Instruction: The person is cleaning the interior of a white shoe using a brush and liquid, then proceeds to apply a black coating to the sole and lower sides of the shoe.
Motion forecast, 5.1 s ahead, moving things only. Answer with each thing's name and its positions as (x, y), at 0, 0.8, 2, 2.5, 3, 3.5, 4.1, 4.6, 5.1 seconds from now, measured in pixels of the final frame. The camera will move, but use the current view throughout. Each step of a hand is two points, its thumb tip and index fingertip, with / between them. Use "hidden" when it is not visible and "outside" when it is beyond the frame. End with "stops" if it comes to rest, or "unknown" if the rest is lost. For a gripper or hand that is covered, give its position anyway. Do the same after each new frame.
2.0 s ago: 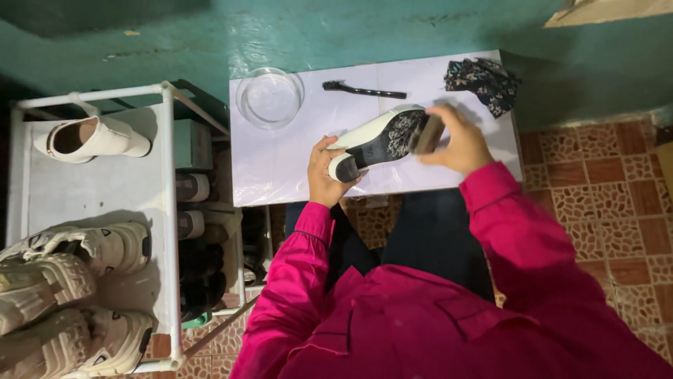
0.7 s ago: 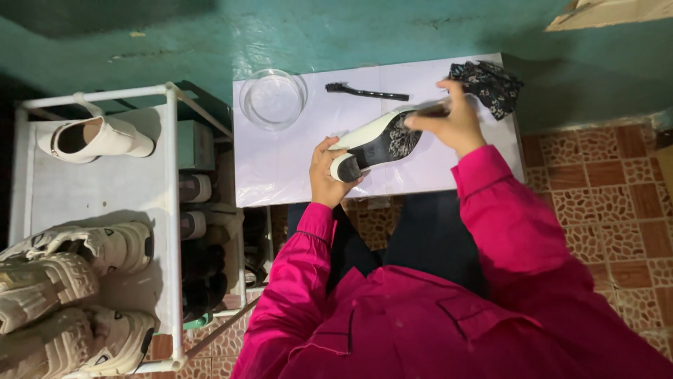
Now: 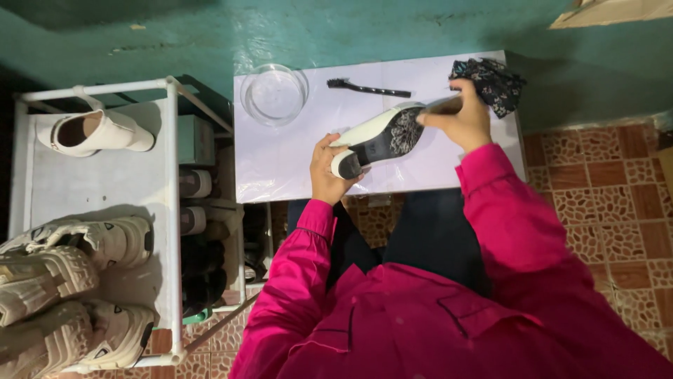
wooden block shoe brush: (442, 109) (428, 129) (437, 99) (446, 108) (437, 118) (429, 132) (414, 118) (425, 104) (420, 119)
left hand: (366, 175)/(349, 149) (365, 175)/(348, 150) (366, 172)/(348, 150) (366, 174)/(349, 150) (366, 176)/(349, 151) (366, 175)/(349, 150) (372, 171)/(364, 153) stops
right hand: (419, 122)/(448, 86) (420, 159)/(427, 107) (415, 107)/(441, 76) (425, 118)/(459, 85) (424, 143)/(445, 91) (414, 153)/(434, 108) (393, 136)/(427, 94) (405, 111)/(433, 97) (404, 135)/(427, 111)

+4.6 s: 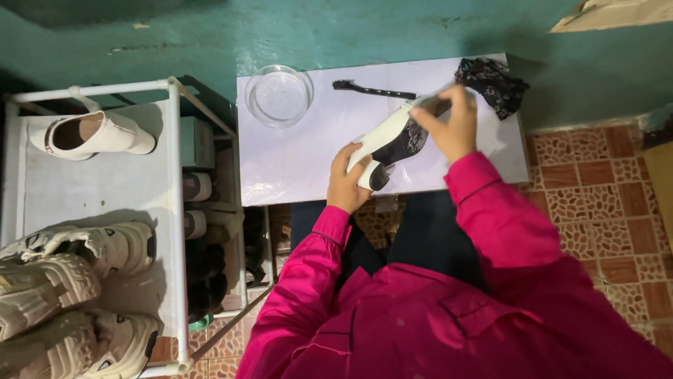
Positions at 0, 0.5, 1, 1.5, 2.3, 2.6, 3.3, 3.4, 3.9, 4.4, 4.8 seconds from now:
wooden block shoe brush: (433, 104) (428, 119) (433, 111) (407, 135) (418, 140) (421, 142) (443, 130) (444, 130) (478, 116) (459, 127) (483, 109)
left hand: (378, 171)/(372, 156) (378, 171)/(371, 154) (380, 170)/(370, 152) (380, 172)/(368, 152) (380, 175)/(370, 155) (380, 175)/(370, 155) (380, 175)/(363, 153) (380, 177)/(363, 153) (372, 168)/(357, 154) stops
right hand: (413, 112)/(441, 98) (412, 135)/(435, 111) (409, 132)/(442, 103) (395, 159)/(408, 129) (408, 160)/(436, 127) (404, 166)/(432, 132) (424, 146)/(461, 116) (426, 145)/(463, 117) (462, 123)/(507, 106) (443, 135)/(480, 117) (477, 109)/(509, 92)

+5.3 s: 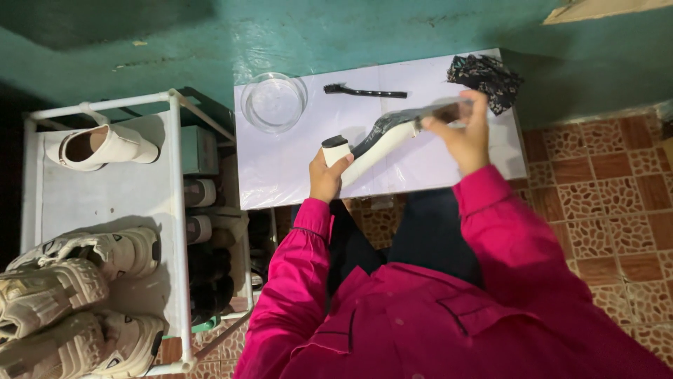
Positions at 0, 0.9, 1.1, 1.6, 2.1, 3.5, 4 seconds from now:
wooden block shoe brush: (442, 115) (463, 96) (431, 110) (475, 101) (461, 102) (411, 136) (398, 157)
left hand: (354, 154)/(343, 149) (348, 151)/(346, 148) (355, 147)/(347, 149) (355, 145)/(351, 151) (353, 146)/(351, 150) (378, 181)/(361, 148) (376, 181)/(363, 149)
right hand: (425, 121)/(463, 93) (438, 106)/(484, 75) (409, 130)/(452, 90) (452, 103)/(497, 81) (440, 100)/(483, 80) (401, 161)/(412, 117) (391, 182)/(390, 145)

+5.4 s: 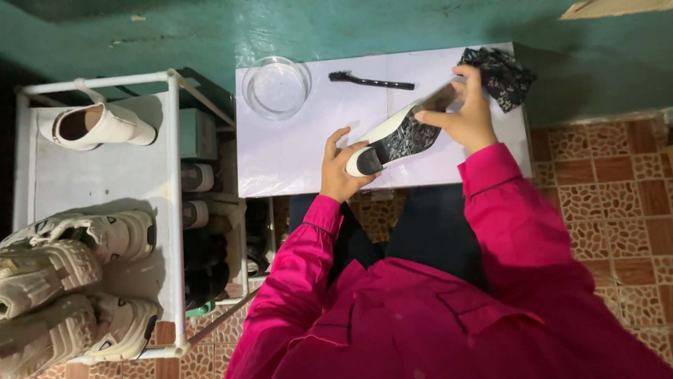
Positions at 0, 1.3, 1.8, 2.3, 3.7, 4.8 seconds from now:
wooden block shoe brush: (439, 100) (449, 103) (453, 100) (454, 107) (442, 91) (413, 112)
right hand: (419, 118)/(452, 73) (422, 116)/(454, 79) (429, 108)/(467, 70) (432, 119)/(467, 80) (422, 97)/(455, 63) (395, 127)/(420, 78)

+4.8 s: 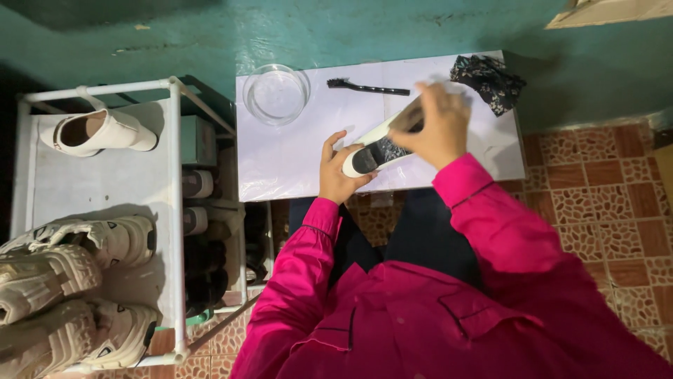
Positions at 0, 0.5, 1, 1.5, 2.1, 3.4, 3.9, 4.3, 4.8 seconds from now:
white heeled shoe with black sole: (387, 142) (387, 142) (386, 148) (364, 172) (366, 175) (372, 165) stops
wooden block shoe brush: (409, 117) (417, 110) (337, 74) (260, 93) (264, 94) (281, 91) stops
right hand: (392, 131)/(416, 83) (403, 127)/(422, 95) (323, 97)/(339, 38) (250, 113)/(257, 67) (258, 114)/(259, 72) (288, 119)/(280, 73) (287, 116)/(279, 64) stops

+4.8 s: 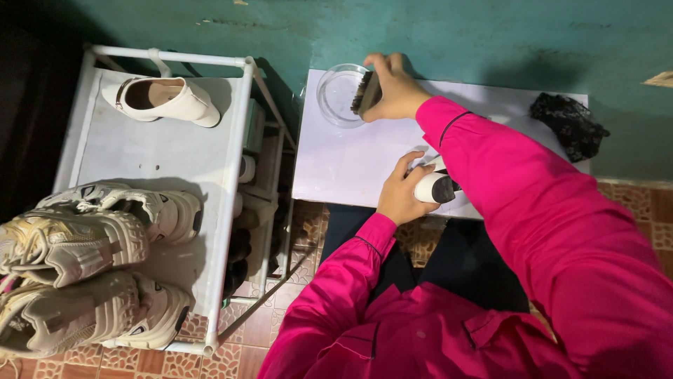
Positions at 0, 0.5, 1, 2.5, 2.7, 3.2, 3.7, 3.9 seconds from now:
white heeled shoe with black sole: (435, 184) (436, 185) (437, 184) (444, 175) (441, 176) (456, 165) (454, 179) (453, 180)
wooden block shoe brush: (366, 93) (365, 92) (365, 95) (477, 172) (484, 156) (457, 174) stops
left hand: (439, 199)/(433, 168) (440, 199)/(434, 169) (441, 198)/(434, 167) (432, 205)/(432, 165) (430, 202)/(429, 166) (426, 196)/(415, 158) (425, 203)/(420, 161) (425, 203)/(421, 162)
right hand: (365, 121)/(366, 67) (366, 121)/(365, 65) (367, 123)/(362, 67) (463, 193)/(484, 156) (468, 181)/(497, 143) (455, 205)/(463, 159) (458, 208)/(458, 157) (458, 205)/(457, 153)

